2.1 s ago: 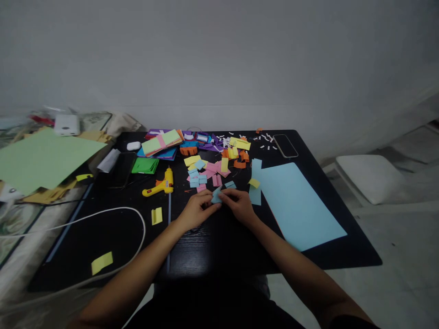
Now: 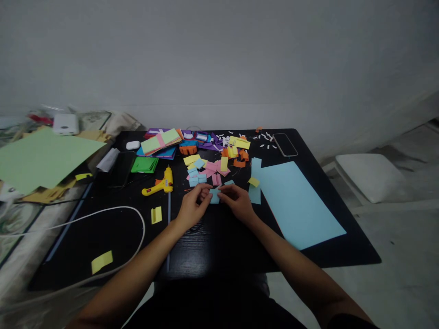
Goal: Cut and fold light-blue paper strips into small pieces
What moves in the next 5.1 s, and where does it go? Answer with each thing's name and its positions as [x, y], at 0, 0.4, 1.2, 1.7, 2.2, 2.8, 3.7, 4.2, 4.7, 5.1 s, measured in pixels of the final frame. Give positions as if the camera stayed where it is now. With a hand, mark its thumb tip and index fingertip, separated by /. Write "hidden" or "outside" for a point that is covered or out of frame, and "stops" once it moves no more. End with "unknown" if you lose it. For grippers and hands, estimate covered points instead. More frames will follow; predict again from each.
small light-blue paper piece: [214, 196] [215, 198] [215, 199] [213, 200] [211, 200] [209, 204] stops
left hand: [211, 194]/[212, 188] [213, 195]/[213, 192] [213, 195]/[215, 192] [213, 194]/[213, 190] [216, 195]/[214, 198] [217, 199]/[216, 201] stops
right hand: [217, 195]/[219, 191] [218, 194]/[218, 191] [218, 194]/[217, 191] [216, 197]/[217, 194] [216, 199]/[217, 196] [215, 201]/[216, 199] stops

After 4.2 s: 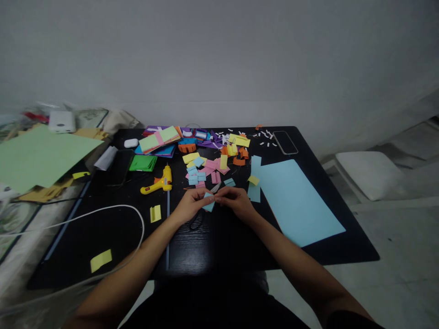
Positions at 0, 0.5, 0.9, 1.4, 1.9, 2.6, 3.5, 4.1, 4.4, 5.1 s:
small light-blue paper piece: [209, 203] [208, 203] [208, 203] [208, 203] [208, 203] [208, 203] [209, 197] [213, 194] stops
left hand: [217, 198]/[215, 200] [217, 197]/[215, 200] [217, 198]/[215, 201] [216, 197]/[214, 200] [216, 197]/[214, 200] [217, 198]/[215, 200] [214, 193]/[212, 197] [211, 191]/[209, 193] stops
right hand: [214, 200]/[216, 198] [214, 199]/[215, 197] [214, 200]/[215, 198] [215, 199]/[215, 197] [215, 200]/[215, 197] [215, 200]/[215, 198] [210, 203]/[213, 201] [217, 192]/[220, 190] [216, 194]/[221, 192] [218, 191]/[222, 192]

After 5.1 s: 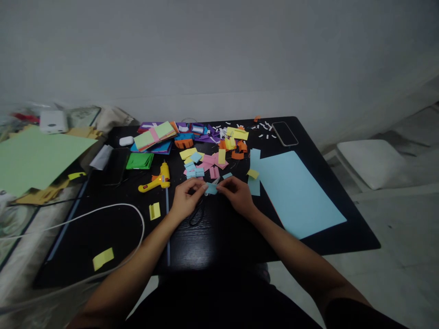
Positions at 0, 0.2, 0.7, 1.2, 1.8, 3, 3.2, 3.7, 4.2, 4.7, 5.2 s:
small light-blue paper piece: [211, 189] [212, 189] [212, 189] [212, 189] [212, 188] [212, 185] [212, 184] [213, 183] [214, 184] [212, 191] [212, 200]
right hand: [216, 187]/[221, 187] [217, 186]/[223, 185] [214, 189]/[218, 185] [213, 190]/[218, 184] [215, 190]/[219, 185] [215, 192]/[215, 188] [215, 190]/[216, 186] [219, 183]/[220, 184] [218, 183]/[219, 188] [213, 189]/[216, 192] [212, 192]/[214, 195]

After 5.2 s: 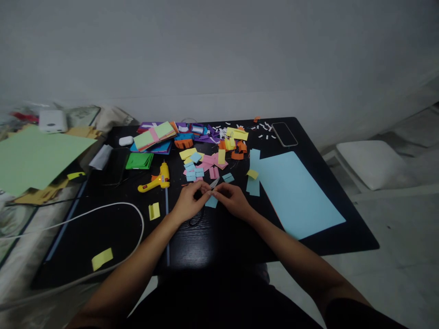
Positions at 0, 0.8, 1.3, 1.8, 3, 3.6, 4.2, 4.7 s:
small light-blue paper piece: [211, 200] [211, 201] [211, 202] [206, 195] [214, 187] [213, 189] [209, 193] [210, 196]
right hand: [212, 193]/[213, 195] [213, 194]/[215, 195] [213, 195]/[215, 196] [214, 190]/[215, 191] [218, 187]/[217, 178] [215, 190]/[216, 181] [215, 190]/[214, 188] [214, 192]/[213, 190]

